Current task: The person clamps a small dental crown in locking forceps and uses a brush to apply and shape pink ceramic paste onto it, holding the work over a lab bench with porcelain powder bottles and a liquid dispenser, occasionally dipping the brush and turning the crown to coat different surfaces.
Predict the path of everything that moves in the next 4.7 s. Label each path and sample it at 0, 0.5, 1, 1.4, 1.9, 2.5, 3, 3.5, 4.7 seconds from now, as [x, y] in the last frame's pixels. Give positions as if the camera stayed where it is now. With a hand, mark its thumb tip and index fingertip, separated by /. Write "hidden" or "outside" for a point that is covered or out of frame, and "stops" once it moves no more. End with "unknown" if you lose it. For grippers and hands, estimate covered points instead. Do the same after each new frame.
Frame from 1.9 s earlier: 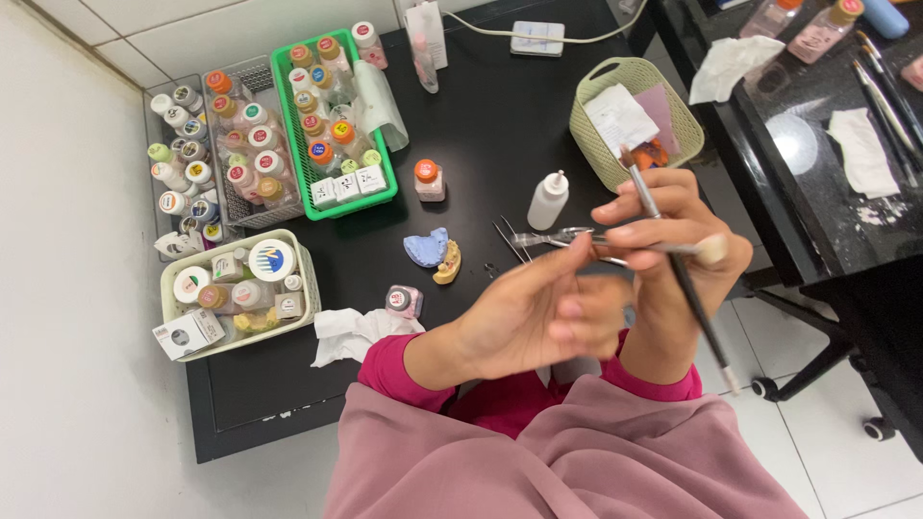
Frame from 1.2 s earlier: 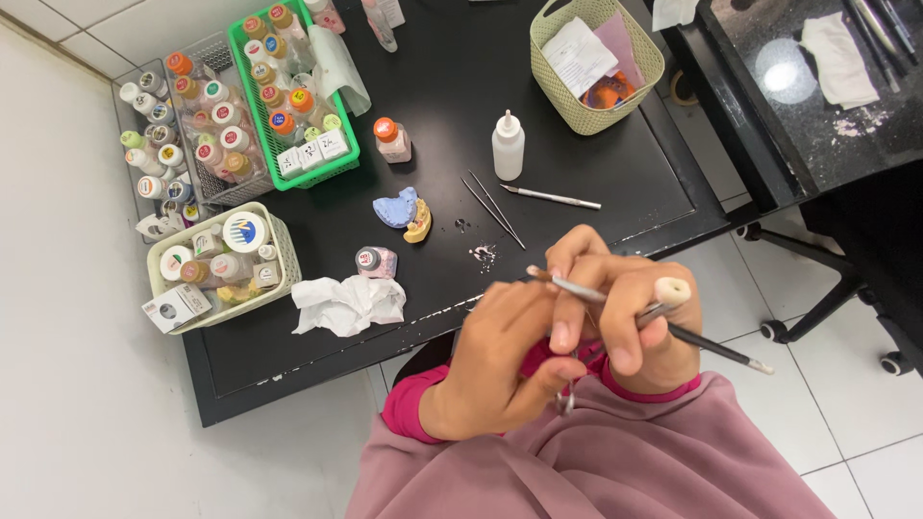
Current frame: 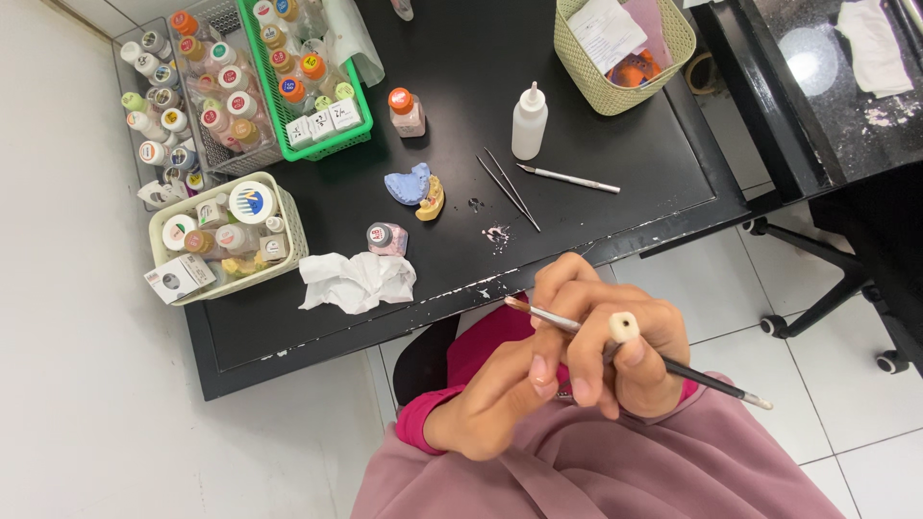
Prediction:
steel locking forceps: [609, 358] [591, 390] [581, 420] [581, 435] [516, 384] [439, 365] [456, 358] [531, 388] [569, 413]
black-handled brush: [639, 353] [636, 342] [636, 364] [633, 380] [613, 306] [563, 277] [552, 280] [633, 325] [646, 394]
small ivory dental crown: [623, 326] [634, 299] [616, 324] [610, 352] [513, 303] [392, 281] [422, 274] [504, 293] [560, 328]
left hand: [551, 378]/[593, 375] [564, 423]/[590, 416] [559, 450]/[585, 457] [555, 474]/[582, 484] [495, 395]/[534, 410] [420, 376]/[454, 372] [445, 370]/[473, 367] [525, 410]/[541, 393] [559, 442]/[574, 424]
right hand: [631, 344]/[589, 392] [633, 317]/[616, 385] [620, 361]/[585, 402] [618, 402]/[577, 426] [645, 286]/[565, 278] [516, 246]/[531, 249] [514, 248]/[532, 252] [581, 281]/[618, 275] [606, 358]/[659, 351]

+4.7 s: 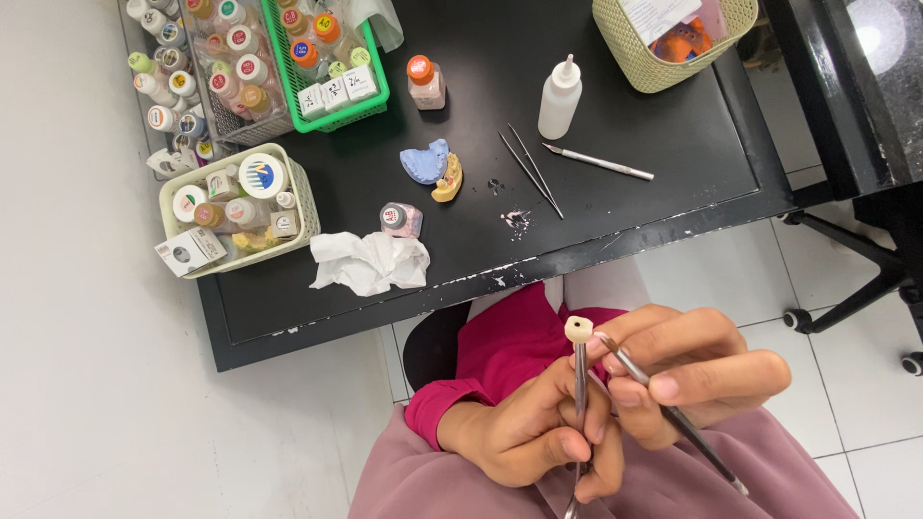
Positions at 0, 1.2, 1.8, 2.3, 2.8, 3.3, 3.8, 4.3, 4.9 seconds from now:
steel locking forceps: [581, 418] [579, 417] [578, 417] [575, 416] [574, 416] [573, 418] [567, 411] [557, 406] [578, 410]
black-handled brush: [668, 409] [666, 411] [669, 413] [664, 414] [663, 420] [664, 422] [693, 381] [701, 366] [686, 388]
small ivory dental crown: [578, 329] [575, 328] [576, 328] [570, 326] [568, 328] [566, 327] [577, 307] [587, 301] [581, 315]
left hand: [570, 448]/[586, 429] [568, 447]/[584, 426] [568, 445]/[584, 425] [565, 443]/[581, 425] [564, 441]/[582, 425] [564, 442]/[580, 427] [550, 429]/[575, 432] [536, 411]/[558, 434] [577, 423]/[587, 403]
right hand: [627, 368]/[685, 365] [619, 374]/[678, 367] [627, 368]/[679, 365] [622, 373]/[669, 374] [615, 373]/[660, 378] [610, 372]/[665, 373] [662, 352]/[686, 331] [674, 344]/[693, 321] [642, 355]/[684, 335]

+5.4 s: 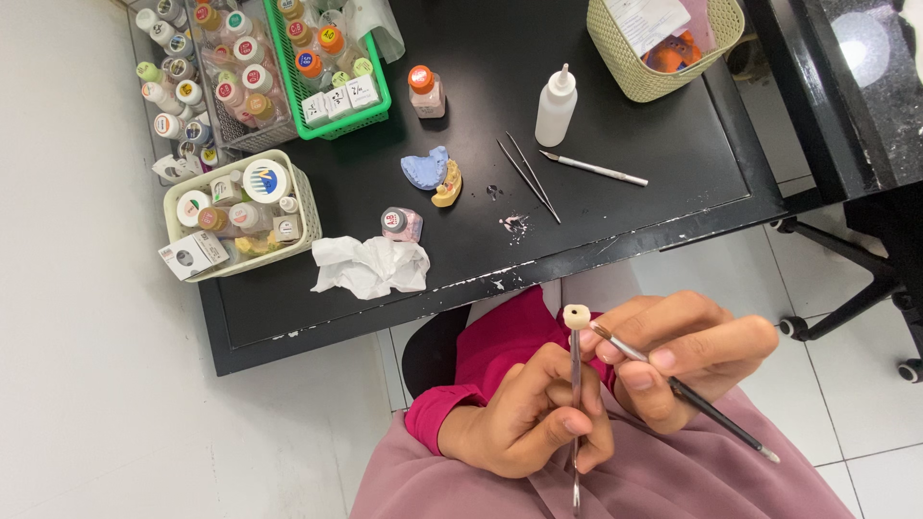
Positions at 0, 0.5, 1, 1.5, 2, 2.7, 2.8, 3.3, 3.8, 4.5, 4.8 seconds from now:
steel locking forceps: [577, 408] [576, 407] [578, 408] [576, 384] [588, 368] [597, 344] [595, 337] [589, 348] [442, 342] [419, 357] [465, 298]
black-handled brush: [682, 389] [681, 390] [684, 389] [689, 359] [716, 331] [674, 293] [673, 283] [628, 275] [569, 298] [761, 328] [749, 359]
small ivory dental crown: [575, 316] [577, 318] [581, 318] [578, 294] [613, 301] [660, 244] [675, 236] [627, 226] [545, 268] [562, 373] [570, 393]
left hand: [575, 420]/[584, 401] [573, 420]/[585, 403] [576, 421]/[583, 407] [591, 396]/[580, 373] [603, 383]/[590, 363] [556, 403]/[575, 307] [522, 425]/[565, 315] [621, 438]/[587, 361] [462, 364]/[469, 331] [453, 383]/[498, 367] [476, 330]/[504, 336]
right hand: [637, 356]/[681, 336] [633, 352]/[678, 334] [645, 358]/[688, 339] [659, 325]/[683, 309] [719, 315]/[710, 287] [637, 295]/[651, 276] [653, 286]/[655, 266] [630, 271]/[620, 262] [534, 298]/[522, 269] [681, 343]/[687, 329] [663, 377]/[701, 347]

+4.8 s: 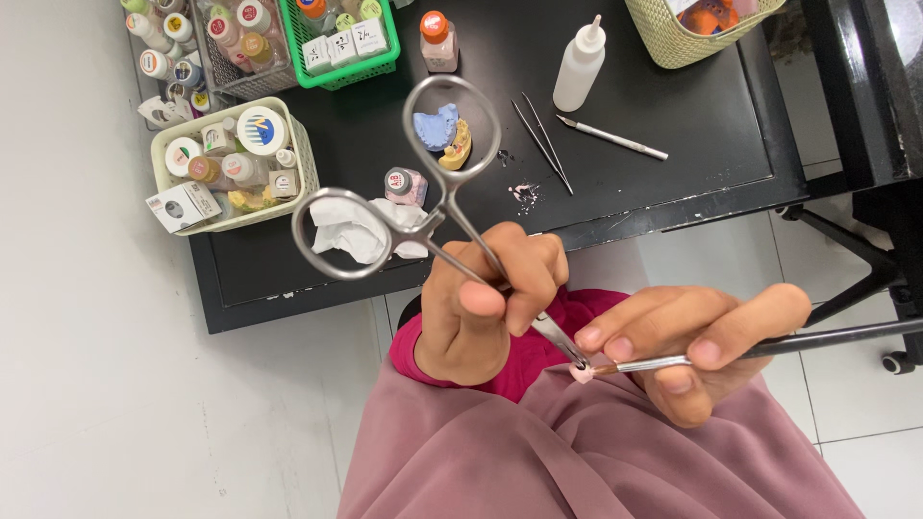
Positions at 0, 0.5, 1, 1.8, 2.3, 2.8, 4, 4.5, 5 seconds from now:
steel locking forceps: [476, 267] [469, 316] [261, 380] [320, 370] [319, 374] [340, 355] [524, 368] [494, 314] [506, 297]
black-handled brush: [764, 346] [771, 321] [589, 134] [556, 164] [424, 208] [462, 198] [773, 383] [756, 370] [748, 361]
small ivory dental crown: [583, 372] [581, 362] [402, 351] [434, 351] [436, 354] [462, 331] hidden [573, 376] [565, 381]
left hand: [487, 302]/[515, 309] [480, 369]/[526, 355] [246, 411]/[305, 373] [307, 397]/[359, 370] [311, 401]/[362, 372] [344, 385]/[390, 345] [560, 448]/[575, 362] [515, 391]/[567, 339] [508, 359]/[562, 338]
right hand: [672, 360]/[715, 331] [680, 334]/[716, 305] [515, 150]/[531, 141] [503, 173]/[515, 167] [426, 226]/[429, 211] [434, 200]/[454, 199] [757, 375]/[741, 345] [756, 362]/[729, 338] [732, 352]/[690, 340]

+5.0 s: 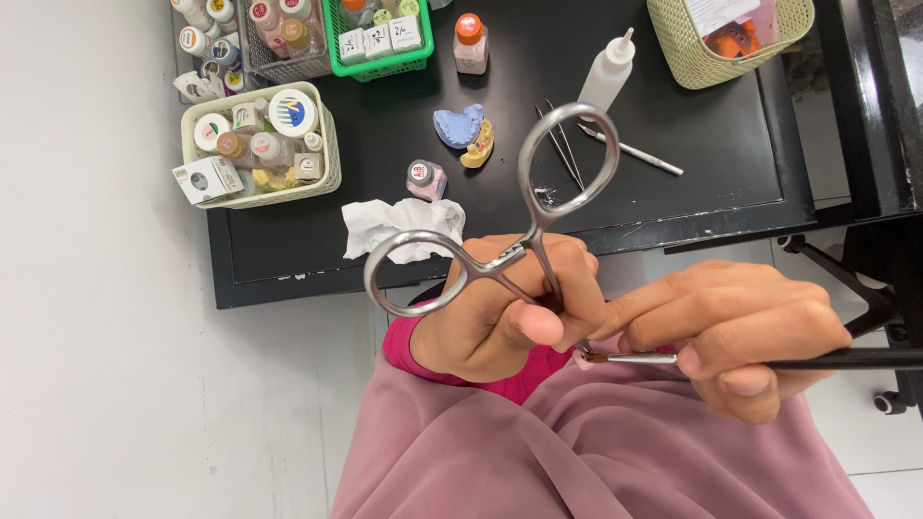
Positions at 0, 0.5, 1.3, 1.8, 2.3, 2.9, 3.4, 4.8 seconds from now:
steel locking forceps: [531, 277] [522, 258] [496, 222] [482, 214] [478, 217] [507, 228] [528, 227] [574, 215]
black-handled brush: [757, 360] [757, 348] [756, 342] [755, 361] [751, 359] [743, 370] [740, 362] [661, 217]
small ivory dental crown: [583, 360] [581, 368] [574, 366] [566, 365] [554, 371] [538, 369] [501, 362] [639, 242]
left hand: [534, 330]/[579, 325] [511, 299]/[556, 325] [459, 218]/[510, 263] [441, 210]/[493, 266] [433, 203]/[486, 266] [476, 179]/[500, 246] [518, 171]/[510, 241] [529, 192]/[565, 201]
right hand: [743, 350]/[701, 339] [755, 343]/[710, 336] [777, 350]/[724, 314] [766, 370]/[717, 335] [743, 357]/[691, 344] [762, 392]/[698, 340] [753, 391]/[707, 336] [580, 223]/[593, 189]

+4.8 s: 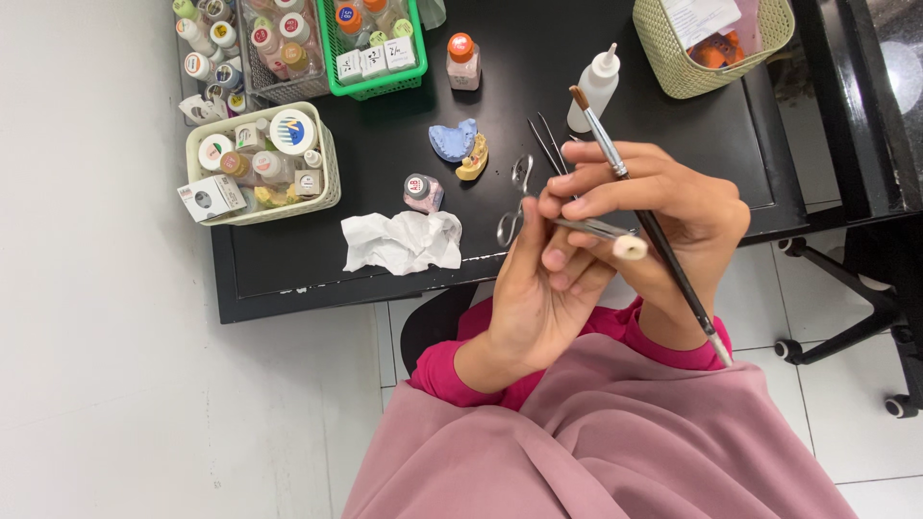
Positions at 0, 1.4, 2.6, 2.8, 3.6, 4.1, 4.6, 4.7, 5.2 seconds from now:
steel locking forceps: [565, 223] [382, 380] [393, 421] [417, 407] [430, 413] [429, 414] [427, 417] [421, 416] [421, 425]
black-handled brush: [649, 223] [719, 202] [662, 204] [740, 360] [741, 382] [738, 387] [739, 384] [743, 380] [737, 391]
small ivory dental crown: [630, 248] [484, 296] [520, 342] [555, 340] [566, 347] [565, 349] [564, 352] [563, 355] [559, 363]
left hand: [522, 202]/[557, 210] [366, 413]/[393, 375] [383, 454]/[420, 413] [411, 441]/[454, 397] [427, 451]/[472, 401] [422, 454]/[469, 403] [417, 456]/[466, 407] [410, 454]/[461, 410] [400, 464]/[454, 419]
right hand: [570, 231]/[582, 198] [621, 183]/[620, 175] [564, 211]/[569, 201] [755, 386]/[711, 343] [723, 396]/[694, 349] [724, 409]/[688, 357] [711, 395]/[682, 352] [732, 398]/[696, 351] [712, 404]/[684, 356]

